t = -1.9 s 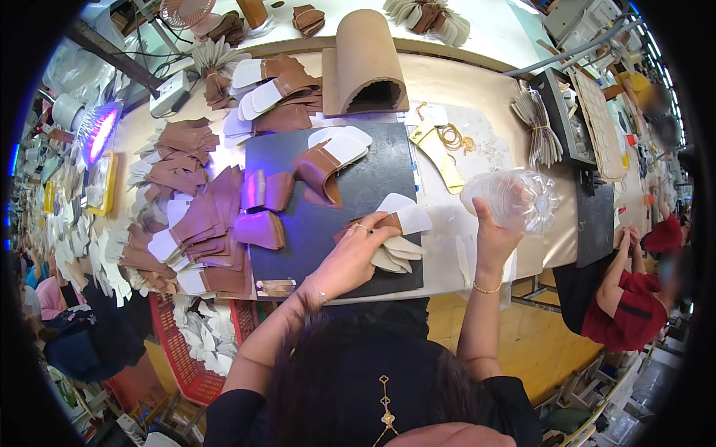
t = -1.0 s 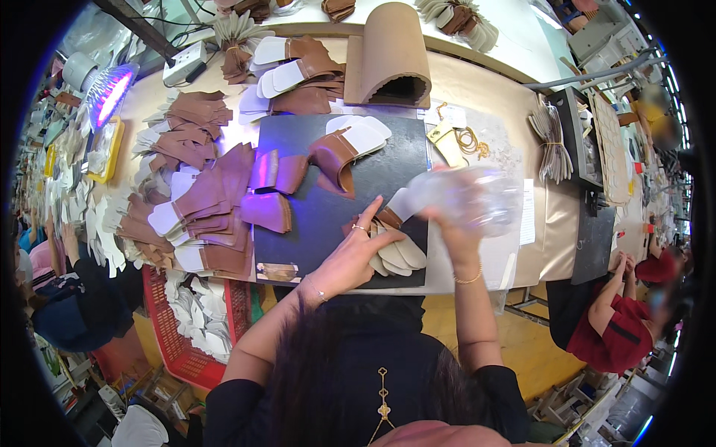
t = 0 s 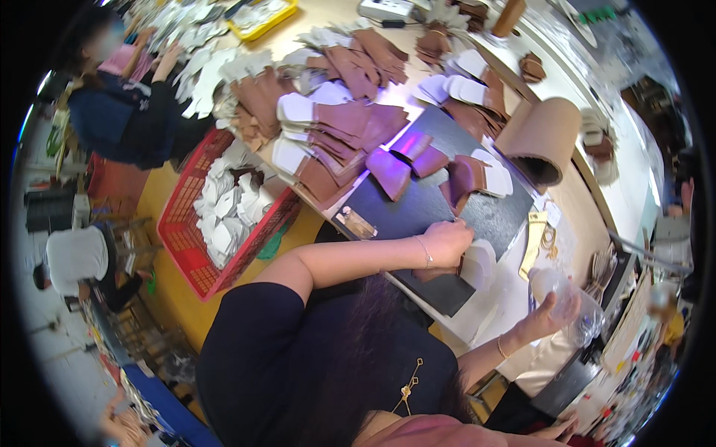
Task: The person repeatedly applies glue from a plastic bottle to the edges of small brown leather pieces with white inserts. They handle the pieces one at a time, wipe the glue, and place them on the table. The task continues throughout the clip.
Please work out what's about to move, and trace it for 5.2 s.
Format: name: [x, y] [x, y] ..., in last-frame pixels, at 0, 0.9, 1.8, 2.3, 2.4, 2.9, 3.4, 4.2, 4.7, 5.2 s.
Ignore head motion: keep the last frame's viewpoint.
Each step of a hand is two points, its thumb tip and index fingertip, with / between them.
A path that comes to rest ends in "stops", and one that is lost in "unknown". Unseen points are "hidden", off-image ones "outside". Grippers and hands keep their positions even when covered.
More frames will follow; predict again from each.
clear plastic glue bottle: [566, 304] [573, 278] [567, 296] [560, 322] [564, 321] [552, 288] [508, 236] [512, 230] [561, 282] [562, 285]
stack of brown leather pieces with white inserts: [472, 259] [300, 127] [342, 114] stops
stack of brown leather pieces with white inserts: [475, 177] [475, 177] [475, 177] [489, 202] [484, 216] [481, 214] [449, 221] [457, 233] [482, 233] [462, 222]
left hand: [452, 259]/[461, 243] [300, 151]/[274, 143] [365, 135]/[336, 99] [479, 212]/[502, 189] [483, 234]/[506, 210] [485, 212]/[473, 188] [451, 227]/[441, 201] [451, 215]/[442, 205] [469, 239]/[486, 232] [449, 224]/[456, 199]
right hand: [552, 289]/[575, 291] [555, 271]/[584, 262] [551, 288]/[577, 277] [551, 320]/[571, 302] [557, 323]/[573, 301] [569, 306]/[556, 264] [531, 244]/[499, 213] [538, 234]/[499, 208] [576, 296]/[562, 256] [577, 312]/[561, 257]

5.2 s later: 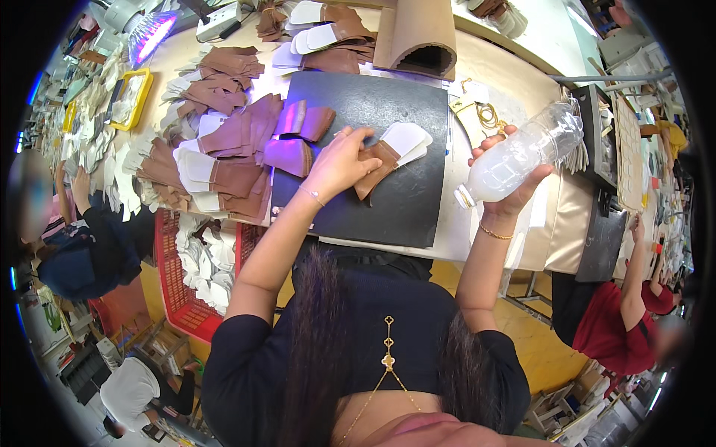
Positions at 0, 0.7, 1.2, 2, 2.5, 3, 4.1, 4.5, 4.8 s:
clear plastic glue bottle: [524, 154] [501, 164] [423, 191] [387, 155] [506, 168] [417, 214] [512, 149] [466, 161] [427, 134]
stack of brown leather pieces with white inserts: [387, 154] [378, 171] [385, 163] [389, 168] [392, 171] [385, 174] [393, 169] [389, 173] [386, 178]
left hand: [376, 163]/[370, 137] [362, 175]/[335, 156] [379, 173]/[376, 159] [378, 175]/[376, 156] [371, 184]/[378, 181] [367, 183]/[374, 180] [371, 181]/[383, 169] [381, 185]/[386, 177] [385, 190]/[388, 179]
right hand: [556, 173]/[505, 127] [500, 182]/[501, 131] [403, 177]/[419, 148] [384, 162]/[403, 124] [463, 172]/[508, 132] [396, 209]/[428, 172] [459, 150]/[501, 125] [429, 161]/[462, 132] [408, 152]/[429, 129]

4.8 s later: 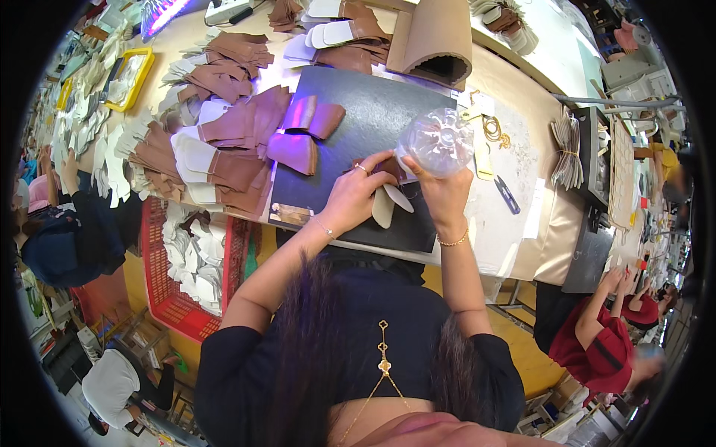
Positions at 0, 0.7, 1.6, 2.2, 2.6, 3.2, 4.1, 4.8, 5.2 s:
clear plastic glue bottle: [436, 142] [504, 136] [439, 139] [422, 109] [515, 140] [501, 200] [460, 193] [512, 158] [513, 173]
left hand: [388, 194]/[392, 183] [387, 195]/[393, 168] [384, 197]/[389, 185] [383, 196]/[389, 182] [379, 194]/[390, 172] [373, 191]/[377, 182] [376, 190]/[381, 179] [383, 197]/[388, 184] [383, 195]/[386, 173]
right hand: [416, 158]/[439, 137] [464, 138]/[496, 124] [410, 154]/[432, 133] [393, 134]/[425, 110] [472, 141]/[510, 124] [455, 200]/[506, 163] [419, 189]/[451, 157] [474, 148]/[507, 138] [468, 167]/[512, 142]

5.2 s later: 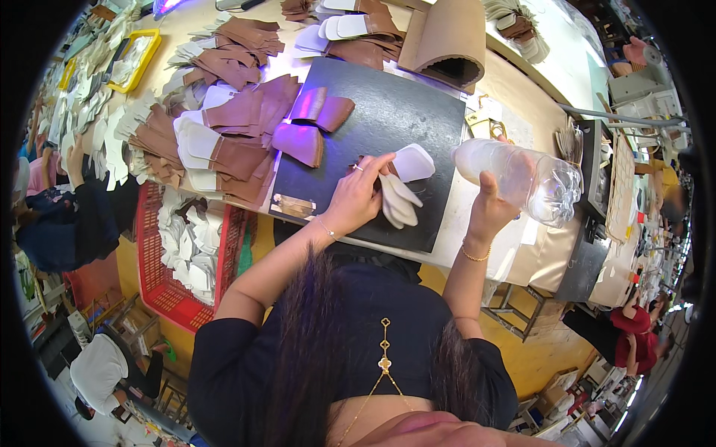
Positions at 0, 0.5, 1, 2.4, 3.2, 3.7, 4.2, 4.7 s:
clear plastic glue bottle: [519, 179] [496, 171] [516, 156] [480, 134] [487, 155] [472, 135] [423, 135] [509, 160]
stack of brown leather pieces with white inserts: [401, 180] [393, 182] [396, 182] [396, 181] [394, 182] [396, 182] [395, 190] [391, 197]
right hand: [476, 170]/[520, 149] [450, 162]/[481, 144] [474, 148]/[507, 135] [424, 142]/[451, 124] [445, 158]/[473, 139] [430, 145]/[450, 132] [400, 150]/[429, 121] [469, 156]/[504, 139]

